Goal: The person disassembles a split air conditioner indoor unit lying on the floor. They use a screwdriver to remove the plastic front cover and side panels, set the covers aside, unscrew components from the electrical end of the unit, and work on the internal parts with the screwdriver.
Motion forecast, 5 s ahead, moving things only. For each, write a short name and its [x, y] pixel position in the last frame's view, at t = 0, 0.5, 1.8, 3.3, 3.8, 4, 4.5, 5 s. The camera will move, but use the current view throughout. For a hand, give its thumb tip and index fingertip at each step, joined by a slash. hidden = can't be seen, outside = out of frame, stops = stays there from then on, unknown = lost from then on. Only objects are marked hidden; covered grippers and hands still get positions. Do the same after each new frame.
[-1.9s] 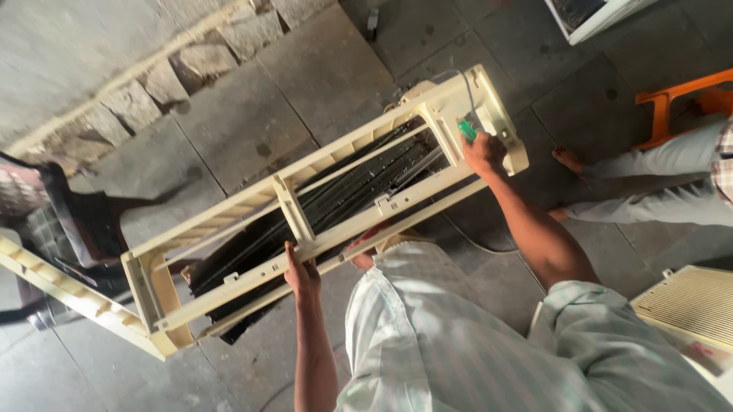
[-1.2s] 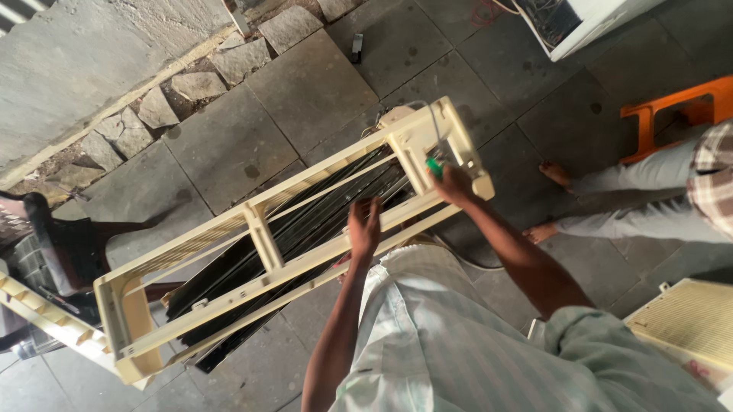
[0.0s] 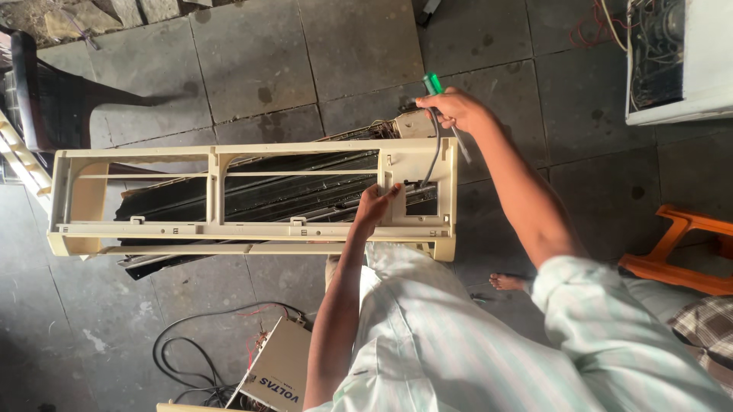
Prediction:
green-handled screwdriver: [442, 105] [474, 237] [433, 192] [439, 179] [449, 152] [461, 164] [450, 184] [465, 185]
black-framed display module with cable: hidden [352, 144] [375, 166] [393, 170] [422, 167] [430, 180] [424, 193] [423, 189]
left hand: [399, 184]/[396, 193] [353, 168]/[393, 178] [397, 185]/[386, 175] [386, 184]/[385, 192] [405, 205]/[385, 167] [411, 209]/[386, 164] [425, 216]/[412, 187] [419, 199]/[416, 184]
right hand: [411, 97]/[414, 106] [458, 252]/[455, 250] [435, 200]/[432, 189] [424, 179]/[429, 171] [439, 162]/[428, 148] [445, 172]/[439, 159] [441, 191]/[430, 177] [450, 187]/[446, 177]

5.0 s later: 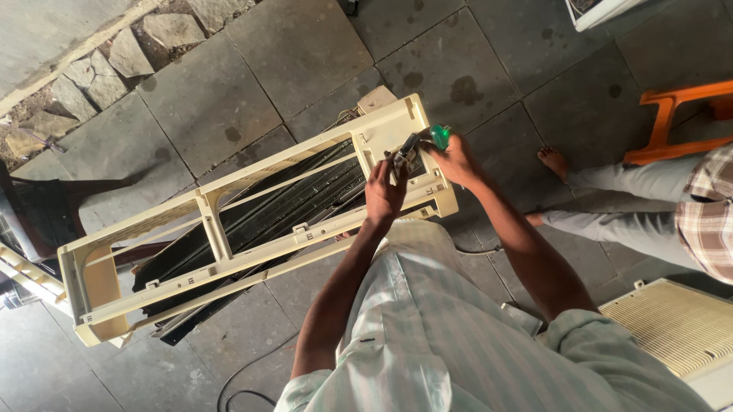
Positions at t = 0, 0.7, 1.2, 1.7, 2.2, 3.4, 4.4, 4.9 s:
cream plastic AC front cover frame: [252, 217] [257, 219] [261, 216] [263, 211] [263, 212] [263, 211] [271, 215] [243, 233]
green-handled screwdriver: [440, 138] [460, 153] [458, 166] [449, 152] [454, 159] [477, 163] [420, 154] [436, 151]
black-framed display module with cable: [403, 157] [405, 159] [406, 158] [405, 154] [405, 156] [444, 148] [397, 125] hidden
left hand: [403, 166]/[396, 154] [411, 164]/[396, 166] [410, 168]/[394, 156] [413, 162]/[399, 158] [418, 165]/[401, 165] [394, 164]/[363, 165] [338, 206]/[319, 210] [339, 215]/[318, 206]
right hand: [428, 146]/[420, 138] [438, 152]/[428, 147] [440, 170]/[424, 168] [427, 160]/[416, 164] [437, 168]/[425, 169] [463, 150]/[457, 158] [399, 141]/[400, 144] [413, 157]/[411, 160]

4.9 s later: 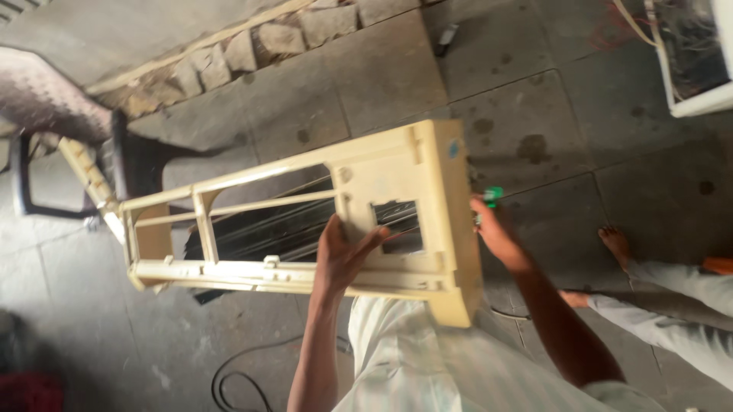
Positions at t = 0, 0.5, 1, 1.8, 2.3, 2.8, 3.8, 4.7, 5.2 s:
cream plastic AC front cover frame: [298, 223] [303, 234] [323, 229] [373, 275] [318, 308] [257, 360] [172, 405] [167, 411] outside
green-handled screwdriver: [490, 199] [518, 241] [549, 214] hidden hidden outside outside outside [334, 374]
left hand: [384, 231]/[367, 219] [364, 286]/[353, 256] [349, 359]/[322, 308] outside/[338, 410] outside outside outside outside outside
right hand: [466, 199]/[463, 201] [485, 245]/[484, 230] [501, 204]/[490, 204] [500, 214]/[500, 212] [344, 313]/[347, 306] outside outside outside [321, 373]/[319, 366]

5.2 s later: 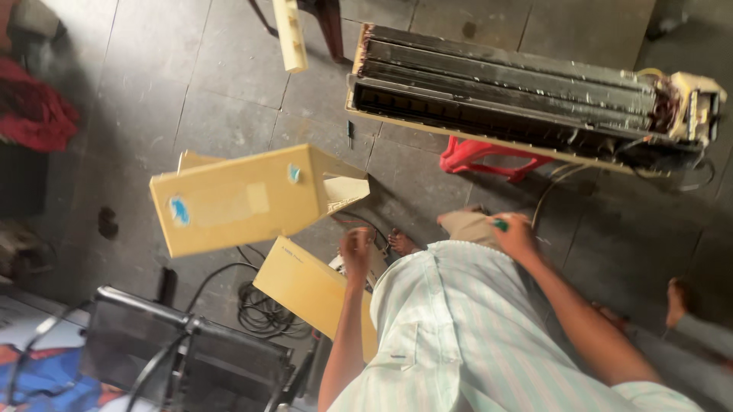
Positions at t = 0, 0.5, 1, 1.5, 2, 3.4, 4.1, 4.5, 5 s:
green-handled screwdriver: [506, 227] [501, 161] [497, 97] [407, 26] [426, 11] [709, 90] outside outside outside
black-framed display module with cable: [701, 117] [701, 117] [701, 117] [701, 117] [701, 117] [701, 117] [699, 113] [698, 112] [662, 82]
left hand: [366, 228]/[363, 224] [437, 174]/[425, 172] [466, 78]/[450, 48] [392, 25]/outside [407, 30]/outside [545, 89]/[521, 65] [544, 98]/[523, 77] [559, 83]/[534, 77] outside/[719, 29]
right hand: [489, 219]/[488, 213] [536, 245]/[538, 243] [483, 90]/[484, 79] [410, 31]/[406, 21] [432, 18]/[428, 8] [707, 93]/[717, 92] [727, 91]/outside outside outside

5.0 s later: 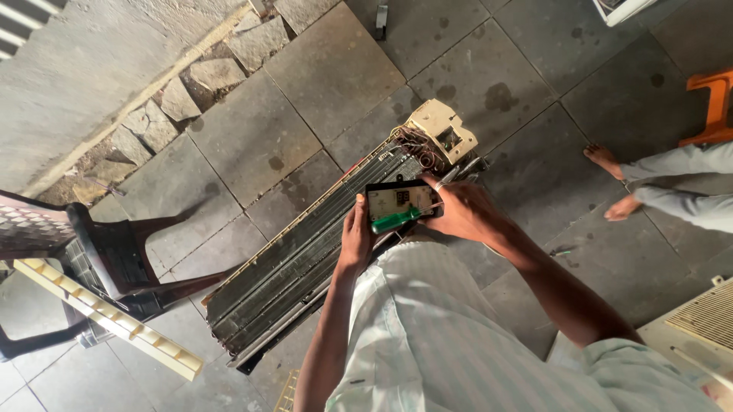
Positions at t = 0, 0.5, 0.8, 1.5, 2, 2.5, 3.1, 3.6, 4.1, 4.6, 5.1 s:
green-handled screwdriver: [407, 217] [431, 188] [437, 184] [444, 199] [519, 176] [551, 173] [506, 181] [507, 181] [495, 131] [502, 142] [553, 188]
black-framed display module with cable: [401, 204] [330, 200] [341, 198] [293, 303] [326, 304] [358, 289] [338, 254] [358, 232] stops
left hand: [357, 198]/[384, 195] [268, 223]/[301, 201] [279, 228]/[314, 207] [239, 294]/[266, 275] [267, 300]/[299, 280] [305, 314]/[331, 293] [312, 284]/[324, 268] [338, 236]/[338, 233] [386, 225]/[375, 227] [450, 212]/[447, 210] [483, 164]/[467, 152]
right hand: [420, 221]/[421, 175] [434, 199]/[430, 178] [433, 199]/[438, 198] [435, 209]/[413, 206] [498, 170]/[504, 175] [537, 161]/[538, 170] [489, 194]/[506, 201] [516, 191]/[522, 203] [496, 131]/[497, 131] [503, 143]/[501, 144] [552, 185]/[551, 192]

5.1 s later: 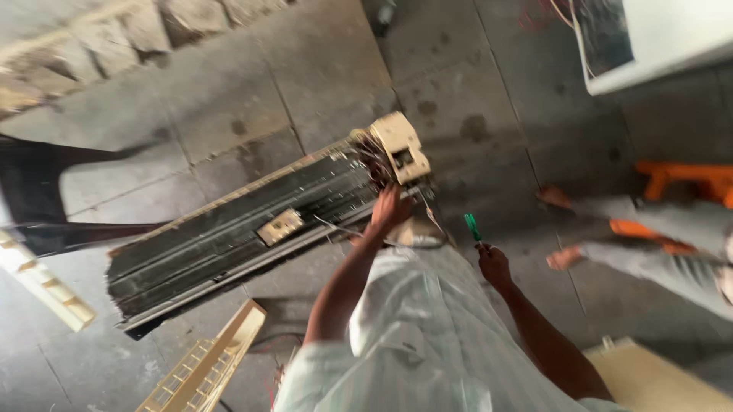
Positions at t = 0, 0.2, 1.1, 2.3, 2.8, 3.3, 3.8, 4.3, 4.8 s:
green-handled screwdriver: [475, 232] [490, 255] [511, 132] [406, 93] [412, 102] [413, 98] [419, 98] [424, 107] [428, 110]
cream electrical box cover: [400, 147] [400, 147] [400, 147] [400, 147] [406, 152] [408, 152] [417, 141] [440, 145] [446, 146]
left hand: [417, 193]/[406, 176] [432, 176]/[419, 157] [421, 157]/[420, 152] [395, 129]/[375, 121] [401, 129]/[380, 131] [389, 127]/[383, 129] [429, 141]/[404, 126] [461, 152]/[446, 128] [464, 160]/[452, 130]
right hand: [474, 230]/[473, 236] [486, 258]/[478, 260] [508, 131]/[506, 134] [395, 112]/[395, 100] [400, 122]/[402, 117] [401, 113]/[409, 114] [405, 109]/[404, 113] [437, 130]/[430, 136] [439, 131]/[430, 137]

